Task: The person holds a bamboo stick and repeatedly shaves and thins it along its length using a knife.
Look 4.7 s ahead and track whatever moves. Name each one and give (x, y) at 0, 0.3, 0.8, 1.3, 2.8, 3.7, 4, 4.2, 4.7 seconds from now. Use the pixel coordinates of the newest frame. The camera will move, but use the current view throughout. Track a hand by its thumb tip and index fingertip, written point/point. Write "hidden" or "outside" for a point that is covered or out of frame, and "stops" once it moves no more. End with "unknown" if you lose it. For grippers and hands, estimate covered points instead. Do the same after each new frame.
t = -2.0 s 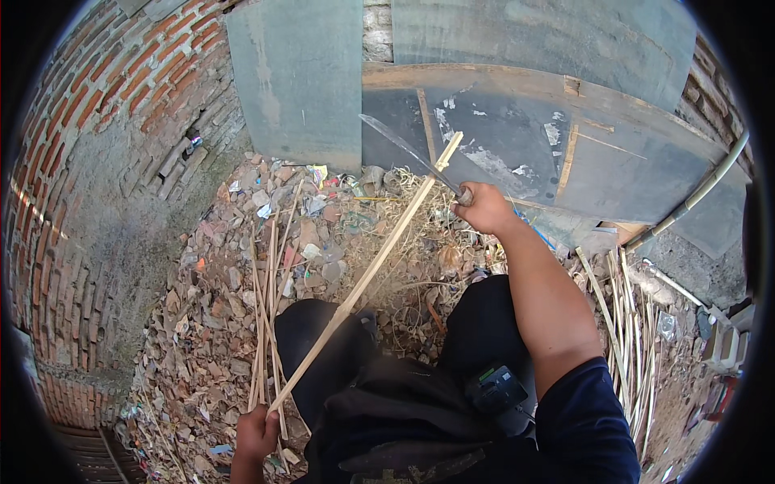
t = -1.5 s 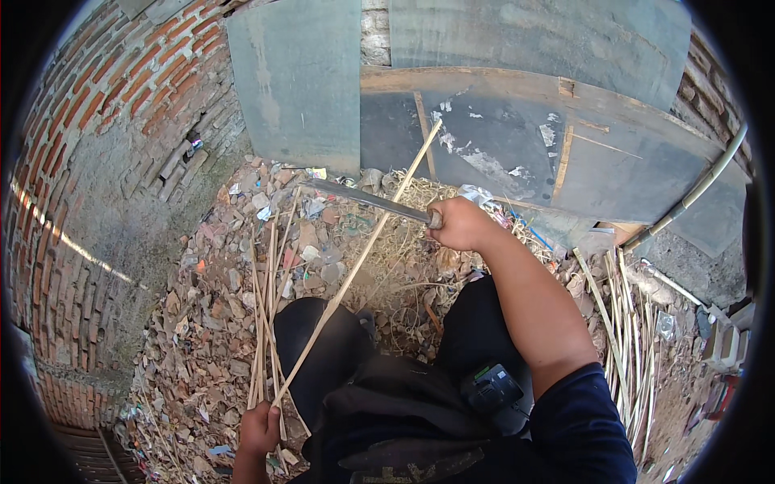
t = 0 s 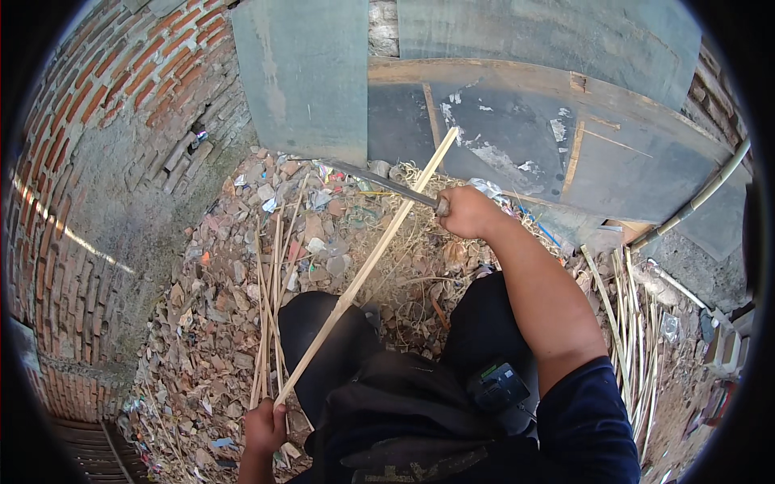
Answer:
long-bladed knife: (395, 186) (360, 245) (377, 193) (379, 197) (407, 179) (380, 218) (371, 223) (380, 203) (382, 197)
left hand: (281, 404)/(274, 415) (289, 403)/(281, 414) (291, 401)/(284, 411) (288, 399)/(282, 410) (282, 400)/(275, 410) (298, 405)/(289, 413) stops
right hand: (443, 221)/(442, 209) (428, 249)/(425, 235) (435, 228)/(431, 219) (432, 231)/(431, 220) (455, 215)/(453, 205) (442, 238)/(436, 229) (435, 242)/(430, 228) (442, 230)/(436, 219) (445, 227)/(439, 214)

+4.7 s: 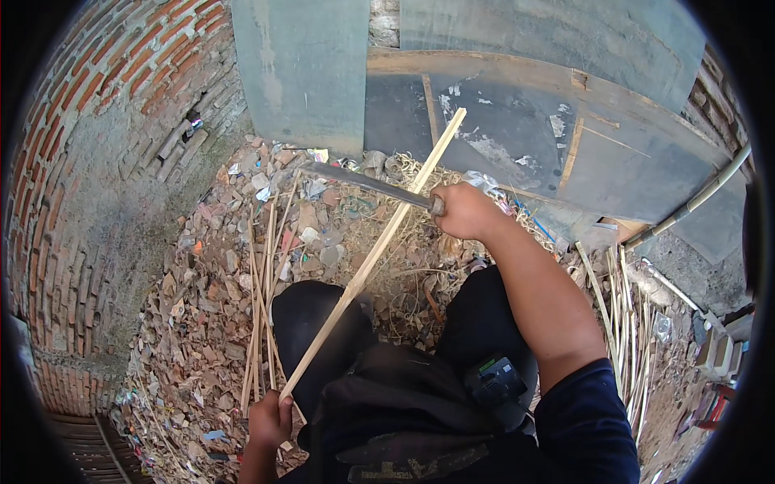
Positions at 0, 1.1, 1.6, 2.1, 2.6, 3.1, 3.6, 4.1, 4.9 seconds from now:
long bamboo strip: (372, 259) (371, 255) (372, 257) (351, 267) (342, 255) (368, 251) stops
long-bladed knife: (380, 186) (375, 198) (388, 187) (385, 203) (381, 199) (370, 211) (365, 202) (360, 212) (385, 185)
left hand: (290, 397)/(280, 406) (291, 398)/(280, 406) (288, 400)/(278, 406) (269, 411)/(264, 419) (277, 407)/(288, 417) (290, 371)/(287, 374) (291, 367)/(285, 370) stops
right hand: (443, 217)/(437, 205) (442, 212)/(441, 202) (448, 205)/(449, 194) (450, 220)/(446, 209) (445, 222)/(443, 210) (435, 225)/(431, 214) (429, 225)/(425, 213) (430, 231)/(420, 220) (447, 214)/(443, 204)

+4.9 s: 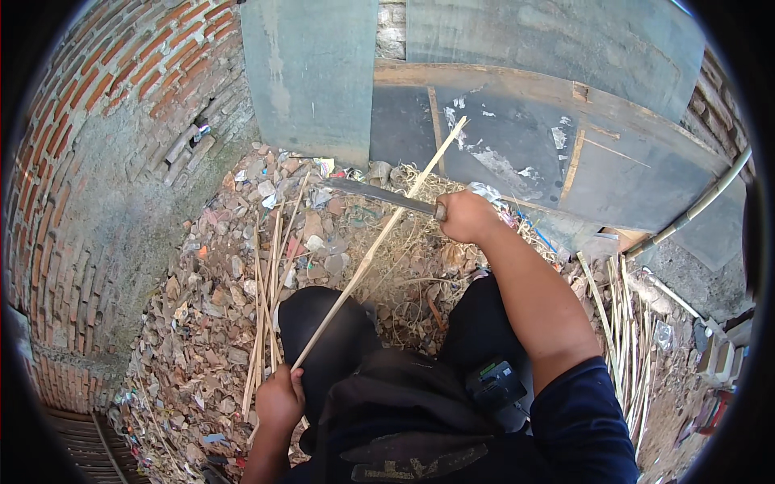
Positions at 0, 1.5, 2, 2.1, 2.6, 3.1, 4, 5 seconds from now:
long bamboo strip: (367, 259) (357, 276) (356, 281) (357, 282) (345, 284) (338, 284) (337, 282) (338, 277)
long-bladed knife: (389, 196) (364, 240) (377, 222) (399, 199) (406, 197) (404, 195) (372, 230) (443, 155)
left hand: (298, 371)/(289, 377) (276, 401)/(272, 407) (269, 403)/(265, 408) (270, 401)/(266, 405) (258, 401)/(255, 403) (245, 405)/(244, 409) (244, 407)/(244, 414) (247, 407)/(248, 414)
right hand: (448, 225)/(444, 215) (438, 238)/(431, 228) (444, 235)/(434, 224) (454, 226)/(447, 216) (459, 224)/(452, 213) (454, 220)/(450, 209) (443, 229)/(436, 220) (467, 204)/(475, 193)

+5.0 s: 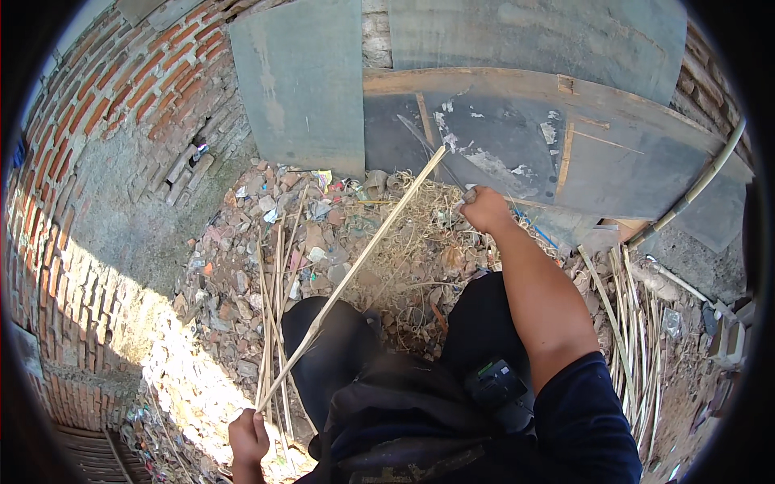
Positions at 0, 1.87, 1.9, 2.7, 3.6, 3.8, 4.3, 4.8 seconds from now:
long bamboo strip: (343, 284) (363, 253) (362, 253) (366, 264) (365, 265) (368, 265) (366, 267) (360, 278)
long-bladed knife: (440, 160) (363, 226) (358, 235) (389, 200) (381, 207) (364, 237) (397, 193) (392, 206)
left hand: (258, 413)/(259, 421) (305, 365)/(297, 375) (304, 366)/(297, 375) (301, 372)/(294, 380) (300, 371)/(292, 381) (295, 378)/(288, 386) (294, 383)/(288, 388) (280, 394)/(277, 400)
right hand: (465, 206)/(474, 195) (429, 240)/(424, 229) (426, 243)/(420, 233) (435, 232)/(434, 221) (436, 233)/(432, 222) (432, 239)/(427, 230) (446, 227)/(445, 218) (448, 227)/(444, 217)

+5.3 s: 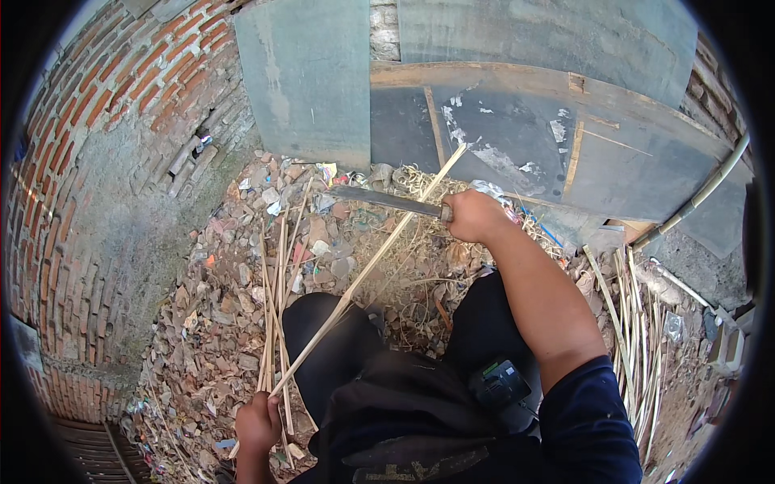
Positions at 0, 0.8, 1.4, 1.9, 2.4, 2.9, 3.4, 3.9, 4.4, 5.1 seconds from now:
long bamboo strip: (358, 281) (343, 289) (325, 285) (343, 284) (345, 289) (343, 289) (343, 286) (347, 282) (339, 292) (338, 293)
long-bladed knife: (397, 202) (407, 191) (423, 160) (410, 184) (439, 157) (425, 172) (426, 169) (415, 178) (398, 208) (439, 166)
left hand: (273, 398)/(268, 403) (255, 403)/(253, 410) (238, 412)/(237, 419) (254, 403)/(252, 408) (250, 402)/(248, 406) (247, 398)/(245, 401) (248, 395)/(246, 400) (248, 391)/(245, 400) (241, 398)/(238, 408) (243, 400)/(241, 407)
right hand: (455, 226)/(449, 213) (459, 220)/(458, 208) (458, 202)/(469, 195) (452, 218)/(456, 206) (475, 206)/(474, 197) (465, 212)/(467, 205) (465, 209)/(468, 201) (468, 210)/(466, 196) (462, 222)/(457, 207) (481, 207)/(479, 195)

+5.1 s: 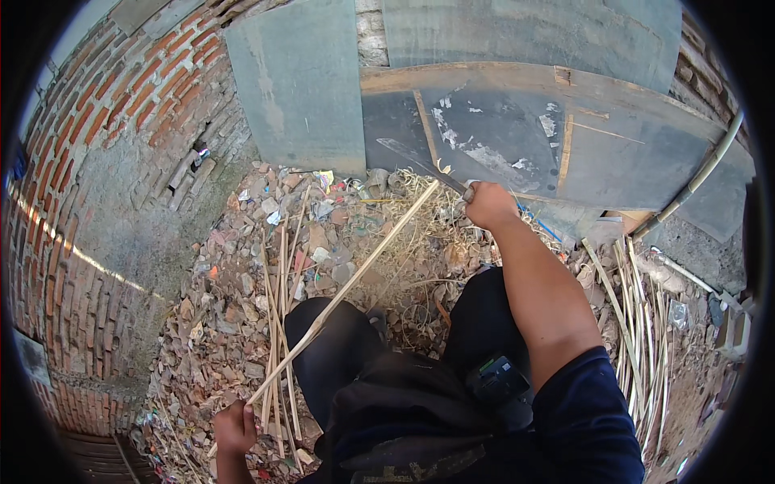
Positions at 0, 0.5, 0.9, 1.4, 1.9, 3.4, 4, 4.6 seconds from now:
long bamboo strip: (338, 299) (340, 289) (353, 249) (367, 235) (368, 243) (368, 239) (368, 234) (374, 233)
long-bladed knife: (430, 169) (471, 151) (468, 121) (370, 202) (350, 250) (352, 243) (345, 238) (349, 231)
left hand: (249, 407)/(247, 414) (244, 410)/(243, 419) (269, 392)/(270, 405) (304, 354)/(301, 370) (309, 358)/(303, 370) (310, 357)/(307, 369) (313, 352)/(310, 365) (316, 352)/(312, 361)
right hand: (473, 207)/(471, 196) (485, 201)/(490, 192) (466, 182)/(475, 177) (429, 218)/(428, 203) (421, 250)/(412, 238) (416, 250)/(407, 242) (418, 240)/(411, 232) (415, 244)/(410, 235)

